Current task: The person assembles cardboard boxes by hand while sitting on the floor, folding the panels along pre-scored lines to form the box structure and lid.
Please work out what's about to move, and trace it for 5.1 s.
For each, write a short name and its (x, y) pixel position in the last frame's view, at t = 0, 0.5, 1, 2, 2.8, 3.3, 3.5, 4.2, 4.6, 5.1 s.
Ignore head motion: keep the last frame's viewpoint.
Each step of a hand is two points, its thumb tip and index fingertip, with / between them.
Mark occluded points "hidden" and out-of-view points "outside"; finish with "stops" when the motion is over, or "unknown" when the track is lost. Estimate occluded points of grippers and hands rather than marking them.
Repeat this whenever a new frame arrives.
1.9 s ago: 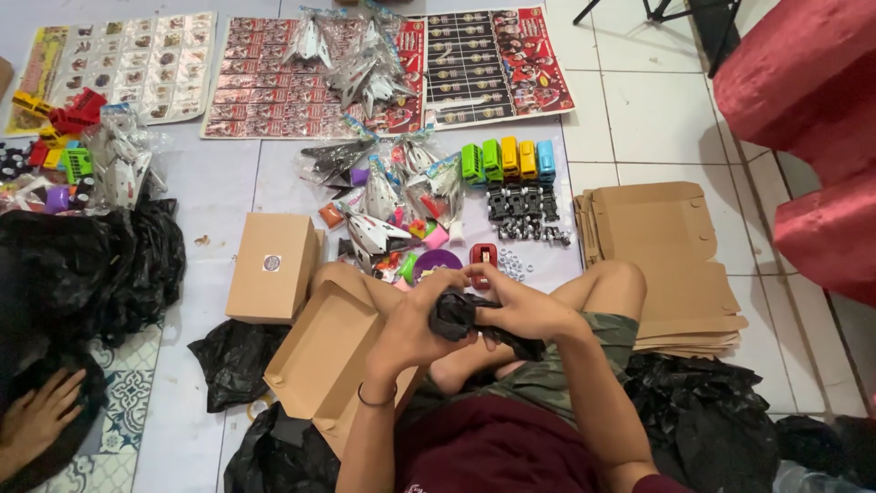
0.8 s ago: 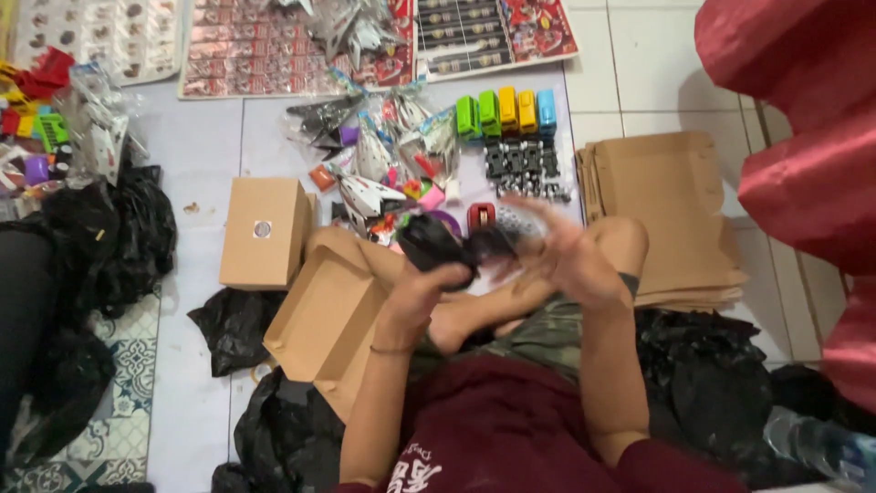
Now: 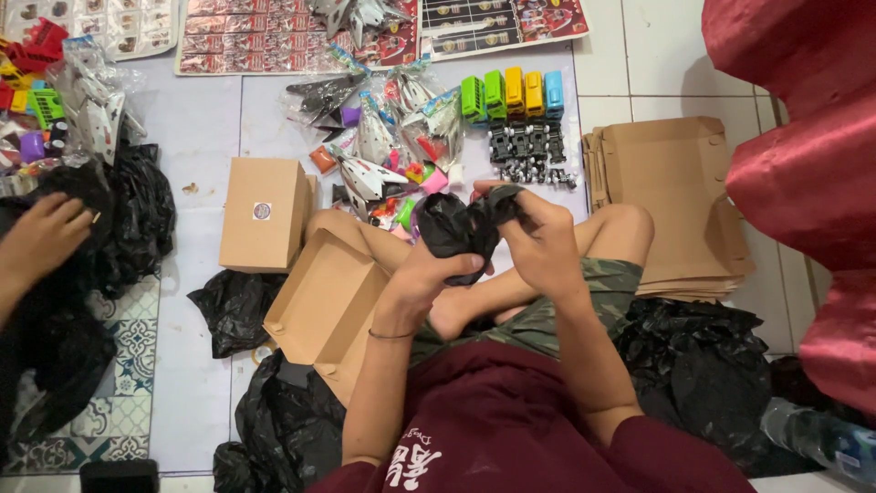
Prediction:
black plastic-wrapped bundle: (456, 233) (451, 241) (453, 218) (453, 242) (463, 251) (473, 263) (472, 263) (391, 251) (366, 298) (357, 305)
brown cardboard box with lid: (330, 312) (330, 312) (330, 312) (330, 312) (330, 312) (330, 312) (330, 312) (330, 312) (346, 299) (321, 288)
left hand: (488, 270)/(482, 237) (473, 268)/(475, 257) (469, 250)/(469, 241) (478, 271)/(470, 260) (486, 292)/(481, 276) (486, 280)/(497, 286) (478, 281)/(475, 242) (364, 262)/(356, 258) (353, 341)/(342, 362) (300, 308)/(327, 306)
right hand: (492, 206)/(482, 185) (494, 211)/(493, 168) (493, 235)/(509, 202) (477, 269)/(477, 241) (483, 250)/(480, 240) (469, 261)/(445, 222) (470, 257)/(460, 220) (381, 257)/(379, 208) (352, 310)/(344, 271) (359, 321)/(345, 283)

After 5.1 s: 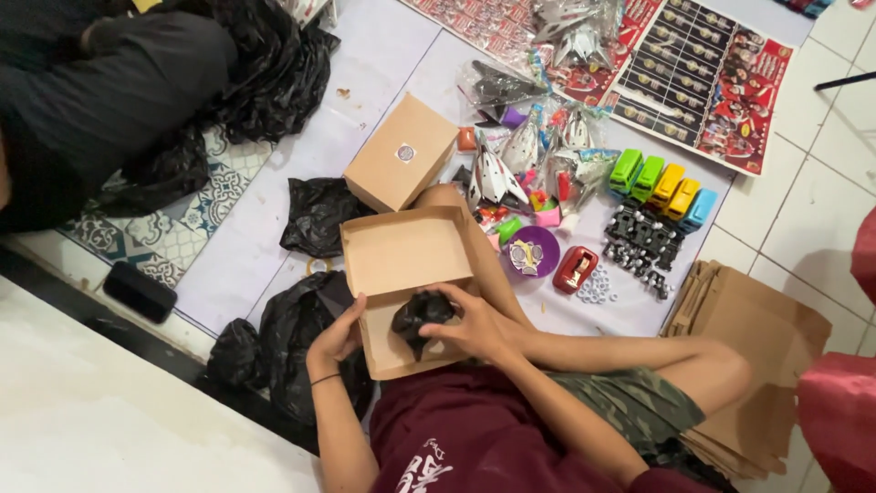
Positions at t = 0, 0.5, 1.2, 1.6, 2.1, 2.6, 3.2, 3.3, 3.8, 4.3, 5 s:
black plastic-wrapped bundle: (423, 316) (396, 306) (464, 263) (494, 270) (507, 259) (503, 245) (532, 236) (546, 243) (496, 233) (468, 254) (472, 244)
brown cardboard box with lid: (413, 289) (417, 260) (518, 223) (566, 232) (586, 239) (593, 224) (633, 225) (658, 237) (585, 208) (547, 230) (549, 215)
left hand: (369, 283)/(384, 289) (347, 333)/(376, 291) (427, 304)/(438, 285) (442, 264)/(490, 245) (469, 242)/(519, 214) (456, 237)/(502, 212) (482, 219)/(508, 200) (505, 227)/(534, 207) (456, 216)/(499, 194) (428, 235)/(475, 212) (430, 231)/(481, 213)
right hand: (417, 332)/(424, 288) (403, 313)/(428, 298) (458, 290)/(474, 227) (482, 305)/(506, 244) (519, 275)/(531, 239) (582, 297)/(585, 270) (750, 386)/(745, 377) (746, 385)/(742, 375) (638, 313)/(639, 305) (554, 259)/(558, 254) (615, 274)/(614, 267)

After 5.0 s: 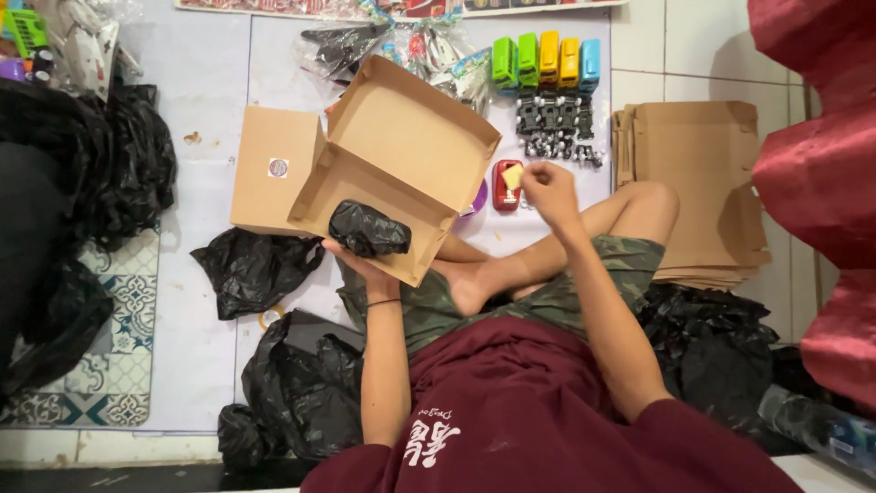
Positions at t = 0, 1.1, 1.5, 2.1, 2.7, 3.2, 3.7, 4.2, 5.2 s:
black plastic-wrapped bundle: (368, 230) (435, 229) (436, 228) (431, 220) (442, 203) (448, 193) hidden hidden hidden
brown cardboard box with lid: (394, 174) (470, 159) (472, 158) (468, 160) (483, 145) (465, 168) (446, 170) (440, 169) (456, 161)
small round-logo sticker: (513, 175) (450, 199) (454, 195) (450, 185) (460, 171) hidden hidden hidden hidden
left hand: (318, 242)/(360, 195) (385, 239)/(426, 193) (384, 236)/(429, 193) (382, 232)/(427, 195) (394, 215)/(429, 177) (397, 192)/(434, 159) (410, 185)/(438, 163) (398, 188)/(421, 166) (456, 199)/(482, 187)
right hand: (522, 179)/(520, 173) (455, 202)/(455, 197) (455, 199)/(460, 195) (581, 178)/(556, 170) (549, 215)/(564, 171) (530, 232)/(542, 184) (516, 232)/(507, 209) (498, 244)/(500, 205) (506, 247)/(517, 201)

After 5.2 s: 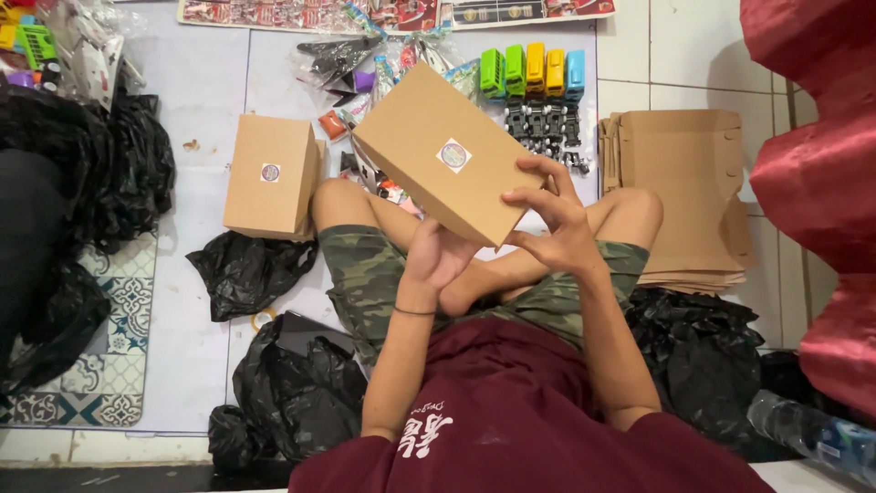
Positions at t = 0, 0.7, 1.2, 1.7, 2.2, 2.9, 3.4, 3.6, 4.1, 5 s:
brown cardboard box with lid: (449, 156) (439, 190) (444, 259) (421, 237) (421, 235) (418, 233) (417, 232) stops
left hand: (451, 194)/(476, 183) (425, 215)/(457, 209) (440, 279)/(440, 232) (415, 261)/(409, 237) (417, 262)/(406, 235) (415, 259)/(402, 232) (413, 258)/(401, 232) (413, 258)/(401, 232) (413, 258)/(399, 232) (410, 256)/(392, 228)
right hand: (497, 238)/(507, 192) (464, 260)/(487, 202) (477, 266)/(467, 235) (508, 189)/(511, 197) (502, 183)/(510, 196) (488, 194)/(495, 195) (499, 198)/(504, 203) (494, 200)/(504, 207) (492, 205)/(504, 206) (499, 213)/(499, 222)

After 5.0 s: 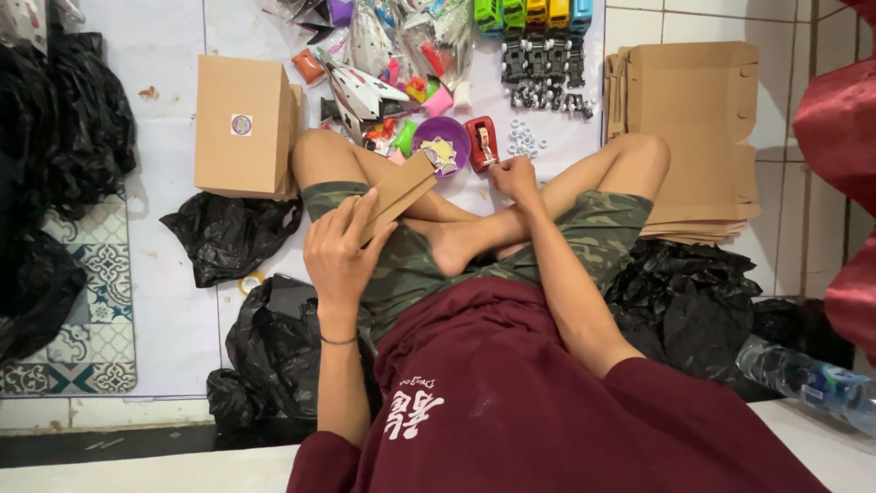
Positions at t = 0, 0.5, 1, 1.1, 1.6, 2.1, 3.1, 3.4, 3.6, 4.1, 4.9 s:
brown cardboard box with lid: (396, 193) (402, 194) (420, 174) (430, 168) (441, 160) (442, 155) (440, 140) (437, 134) (440, 134) (416, 135) (247, 108)
left hand: (396, 222)/(374, 192) (391, 235)/(383, 193) (408, 214)/(398, 191) (417, 213)/(408, 190) (424, 192)/(412, 211) (446, 193)/(432, 218) (440, 197)/(430, 212) (438, 177)/(427, 188) (440, 188)/(442, 183) (414, 222)/(426, 190) (204, 199)/(151, 209)
right hand: (491, 167)/(491, 177) (493, 171)/(494, 171) (469, 203)/(468, 171) (465, 213)/(469, 159) (468, 206)/(466, 195) (468, 193)/(471, 180) (470, 177)/(501, 193) (467, 174)/(486, 181) (461, 172)/(492, 184) (554, 160)/(529, 157) (263, 76)/(266, 48)

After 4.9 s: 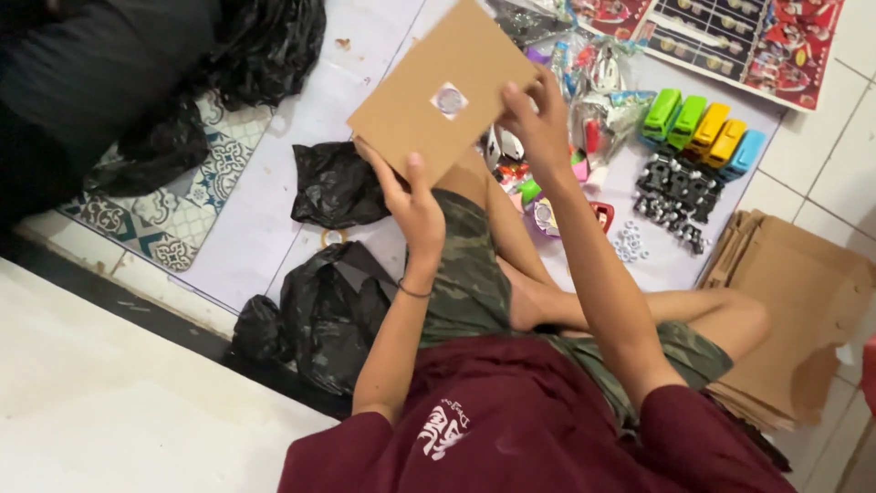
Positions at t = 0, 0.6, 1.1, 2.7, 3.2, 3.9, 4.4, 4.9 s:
brown cardboard box with lid: (445, 99) (397, 97) (411, 110) stops
flat cardboard box blank: (794, 318) (794, 318) (794, 318) (794, 318) (794, 318) (783, 308) (810, 317) outside
left hand: (409, 158)/(357, 142) (373, 139)/(334, 135) (374, 181)/(357, 168) unknown
right hand: (507, 88)/(515, 68) (433, 62)/(430, 60) (575, 166)/(579, 162) unknown

